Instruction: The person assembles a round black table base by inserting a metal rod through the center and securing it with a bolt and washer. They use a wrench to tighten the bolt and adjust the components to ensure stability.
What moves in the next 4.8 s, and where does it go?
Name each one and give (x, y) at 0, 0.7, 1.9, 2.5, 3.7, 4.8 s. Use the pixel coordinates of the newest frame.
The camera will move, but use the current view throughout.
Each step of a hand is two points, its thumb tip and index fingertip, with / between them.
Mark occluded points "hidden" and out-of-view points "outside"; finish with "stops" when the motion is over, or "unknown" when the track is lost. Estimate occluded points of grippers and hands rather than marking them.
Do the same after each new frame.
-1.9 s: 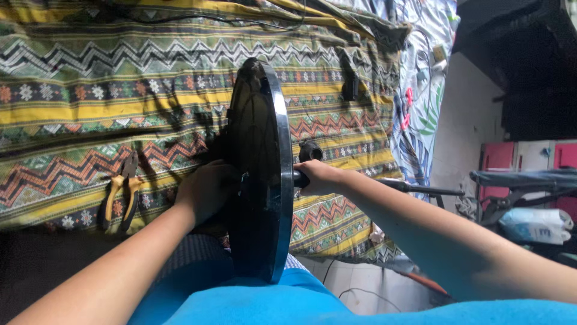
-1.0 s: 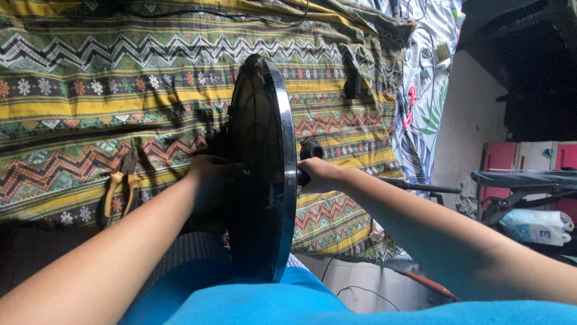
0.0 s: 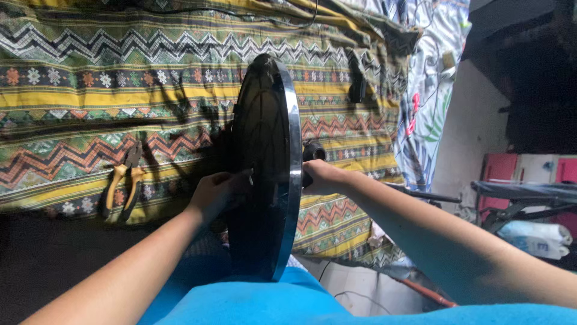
left hand: (240, 181)/(242, 179) (235, 169)/(247, 156) (252, 171)/(246, 182) (235, 176)/(233, 173) (244, 177)/(246, 167) (242, 170)/(241, 178)
right hand: (304, 192)/(299, 182) (298, 195)/(291, 182) (296, 192)/(292, 183) (295, 197)/(290, 185) (293, 195)/(286, 182) (288, 192)/(280, 182)

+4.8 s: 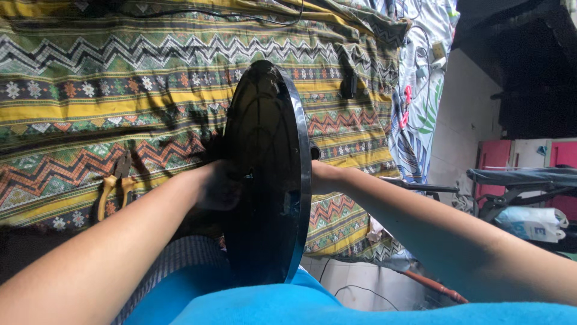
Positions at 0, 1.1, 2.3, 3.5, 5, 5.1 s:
long black metal rod: (388, 182) (388, 183) (386, 186) (374, 185) (420, 195) (419, 197)
left hand: (238, 170)/(237, 179) (238, 198)/(241, 177) (280, 151)/(250, 131) (339, 197)/(309, 163) (292, 145)/(277, 126) (297, 146)/(283, 125)
right hand: (285, 191)/(276, 181) (285, 185)/(281, 184) (280, 183)/(273, 181) (298, 186)/(289, 174) (336, 253)/(335, 243) (333, 244)/(331, 232)

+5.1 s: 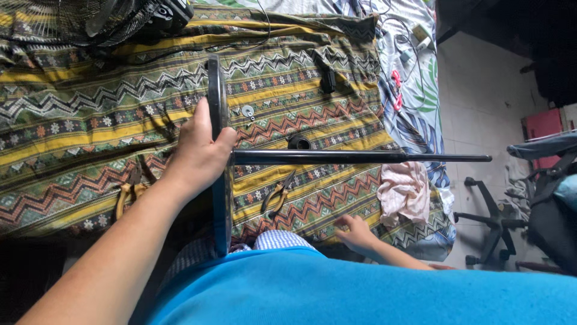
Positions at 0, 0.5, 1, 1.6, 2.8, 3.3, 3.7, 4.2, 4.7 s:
round black base: (219, 157) (184, 149) (181, 158) (201, 132) (200, 146) (214, 153) (226, 160) (226, 164) (230, 165)
long black metal rod: (361, 157) (354, 141) (269, 159) (261, 131) (319, 139) (343, 158) (352, 165) (346, 175) (332, 166)
large flat metal washer: (248, 111) (248, 111) hidden hidden (211, 64) (169, 71) (166, 103) (100, 116) (109, 109)
left hand: (229, 126)/(218, 112) (179, 119)/(165, 94) (204, 152)/(183, 123) (230, 167)/(207, 127) (227, 171)/(197, 130) (245, 161)/(228, 111) (256, 172)/(220, 120) (261, 190)/(199, 134) (219, 129)/(222, 133)
right hand: (336, 233)/(335, 223) (325, 180)/(328, 179) (255, 118)/(259, 116) (242, 110)/(233, 118) (258, 87)/(257, 85) (260, 100)/(254, 98) (255, 116)/(248, 111) (208, 117)/(210, 113) (220, 115)/(221, 112)

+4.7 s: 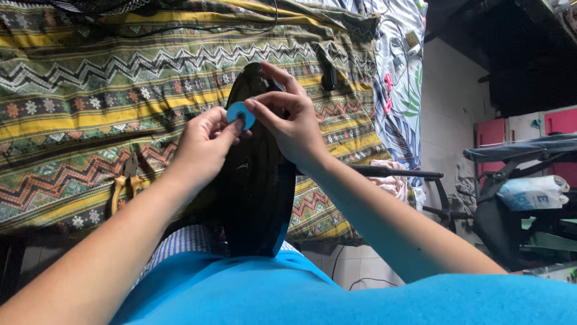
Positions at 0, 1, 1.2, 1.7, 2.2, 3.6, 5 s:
round black base: (258, 162) (256, 152) (257, 151) (259, 150) (259, 149) (258, 149) (234, 157)
long black metal rod: (368, 171) (352, 155) (353, 156) (353, 153) (355, 149) (353, 151) (357, 159)
metal bolt: (243, 166) (244, 156) (244, 155) (244, 154) (245, 152) (244, 167) hidden
large flat metal washer: (240, 116) (232, 163) (235, 168) (225, 163) (225, 171) hidden hidden
left hand: (242, 123)/(244, 127) (223, 167)/(227, 165) (231, 172)/(235, 169) (221, 167)/(230, 172) (230, 183)/(234, 181) (234, 159)/(234, 164) (238, 159)/(242, 161)
right hand: (252, 108)/(251, 105) (263, 96)/(268, 102) (264, 96)/(267, 101) (268, 95)/(271, 102) (269, 95)/(272, 100) (266, 93)/(268, 100) (269, 107)/(259, 105)

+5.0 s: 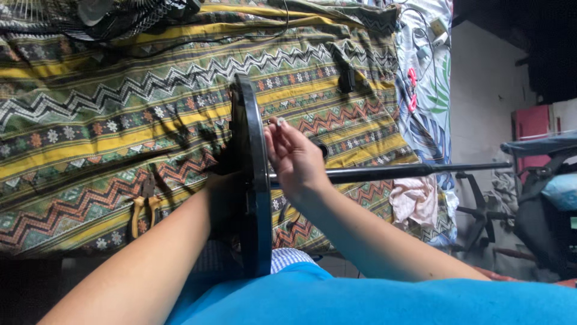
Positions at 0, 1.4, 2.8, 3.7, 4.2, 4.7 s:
round black base: (251, 176) (257, 181) (259, 179) stops
long black metal rod: (383, 172) (365, 179) (365, 180) (368, 181) (371, 176) (375, 174)
metal bolt: hidden (242, 187) (251, 183) (254, 188) (253, 181) (255, 183)
small metal nut: (280, 121) (284, 99) (290, 97) (285, 101) stops
left hand: (255, 174)/(259, 175) (218, 185)/(220, 181) (248, 185)/(250, 196) (247, 193)/(253, 180) (246, 162)/(247, 158) (235, 189)/(243, 178)
right hand: (285, 124)/(275, 123) (286, 99)/(285, 95) (292, 97)/(291, 96) (286, 104)/(287, 99) stops

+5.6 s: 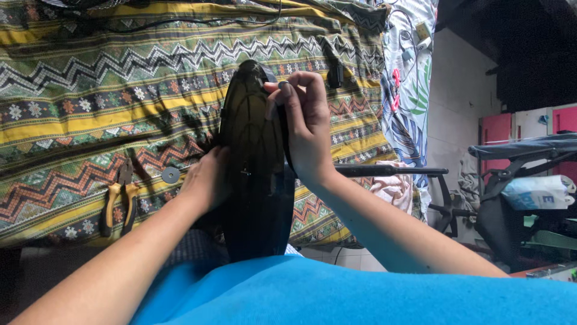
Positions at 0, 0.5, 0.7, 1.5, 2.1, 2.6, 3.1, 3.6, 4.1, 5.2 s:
metal bolt: (245, 172) (239, 170) (240, 172) (238, 176) (235, 179) (239, 176) (241, 173) (240, 175) (244, 175) (243, 169)
left hand: (231, 172)/(226, 151) (236, 160)/(237, 160) (242, 148)/(241, 148) (217, 170)/(229, 161) (219, 184)/(225, 165) (218, 180)/(219, 181) (229, 166)/(220, 169) (218, 179)/(230, 163) (239, 166)/(242, 172) (225, 179)/(226, 159)
right hand: (284, 87)/(286, 83) (282, 88)/(283, 85) (281, 87)/(282, 84) (288, 121)/(292, 118) (274, 163)/(268, 165) (274, 168)/(269, 169) (277, 178)/(272, 175) (275, 170)/(270, 171) (274, 175)/(271, 176) (276, 168)/(274, 172)

